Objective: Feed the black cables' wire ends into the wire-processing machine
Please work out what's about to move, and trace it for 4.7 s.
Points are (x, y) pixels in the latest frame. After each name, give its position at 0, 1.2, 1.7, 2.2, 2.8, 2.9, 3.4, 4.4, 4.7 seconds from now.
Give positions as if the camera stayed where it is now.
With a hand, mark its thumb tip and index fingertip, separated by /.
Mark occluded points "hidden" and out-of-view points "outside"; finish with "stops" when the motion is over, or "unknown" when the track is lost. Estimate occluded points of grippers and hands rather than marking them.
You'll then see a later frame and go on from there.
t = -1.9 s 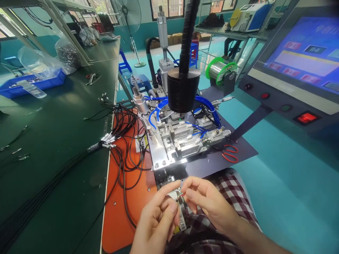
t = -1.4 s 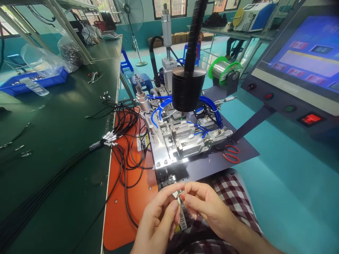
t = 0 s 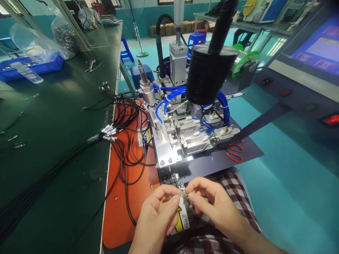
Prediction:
left hand: (181, 192)/(181, 198) (180, 193)/(178, 198) (183, 194)/(179, 198) (183, 194)/(180, 196) (185, 193)/(181, 202) (183, 193)/(180, 201) (181, 191)/(180, 201) (189, 198)/(183, 208) (183, 200)/(179, 198)
right hand: (185, 194)/(186, 197) (181, 193)/(183, 197) (181, 194)/(182, 199) (185, 191)/(188, 200) (184, 192)/(187, 200) (185, 193)/(186, 200) (183, 194)/(186, 201) (184, 197)/(191, 204) (186, 188)/(193, 195)

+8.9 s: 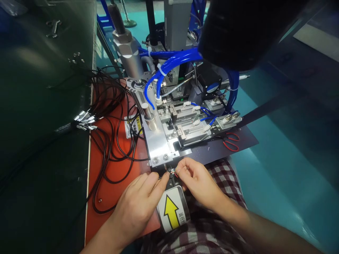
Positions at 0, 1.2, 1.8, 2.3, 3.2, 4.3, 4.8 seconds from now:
black cable with colored wire ends: (98, 212) (98, 212) (97, 211) (97, 212) (98, 211) (92, 222) (106, 212)
left hand: (158, 188)/(168, 175) (158, 187)/(168, 174) (158, 187)/(169, 174) (158, 188)/(168, 174) (155, 190)/(169, 174) (148, 206)/(150, 182) (144, 205)/(148, 181)
right hand: (176, 169)/(179, 176) (174, 169)/(175, 175) (177, 171)/(179, 177) (179, 170)/(180, 177) (174, 165)/(178, 174) (174, 165)/(179, 174) (191, 162)/(185, 170)

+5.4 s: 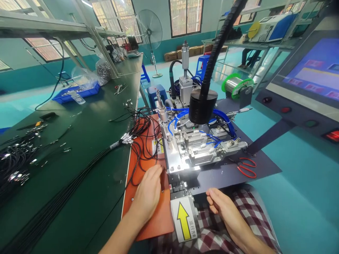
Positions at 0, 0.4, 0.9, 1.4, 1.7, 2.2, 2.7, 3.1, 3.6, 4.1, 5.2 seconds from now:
black cable with colored wire ends: hidden hidden (175, 209) (140, 212) (140, 215) (142, 210) (143, 209) (143, 209) stops
left hand: (159, 181)/(166, 169) (121, 210)/(124, 192) (172, 205)/(180, 192) (178, 229)/(181, 206) (188, 211)/(191, 208) (196, 200)/(191, 206) (188, 195)/(188, 198) (194, 197)/(191, 201) (193, 197)/(190, 204) (197, 203)/(193, 207) (198, 208)/(194, 214)
right hand: (210, 189)/(207, 198) (215, 202)/(217, 213) (190, 250)/(175, 247) (185, 214)/(185, 214) (189, 208)/(186, 209) (192, 197)/(195, 200) (191, 199)/(195, 207) (193, 202)/(194, 210) (192, 194)/(196, 200) (194, 200)/(198, 205) (193, 200)/(198, 206)

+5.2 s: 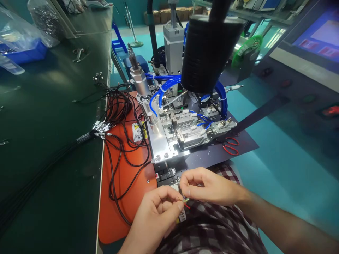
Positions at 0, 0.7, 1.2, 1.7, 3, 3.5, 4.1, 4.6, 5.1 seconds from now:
black cable with colored wire ends: (120, 210) (118, 211) (118, 211) (119, 211) (112, 204) stops
left hand: (188, 199)/(183, 204) (177, 189)/(174, 199) (177, 188)/(175, 197) (176, 188)/(175, 198) (160, 185)/(172, 173) (161, 186)/(173, 174) (161, 184)/(173, 171) stops
right hand: (182, 192)/(188, 197) (177, 191)/(182, 193) (176, 188)/(183, 194) (178, 186)/(180, 193) (176, 167)/(180, 172) (180, 168)/(181, 174) (180, 167)/(180, 173) stops

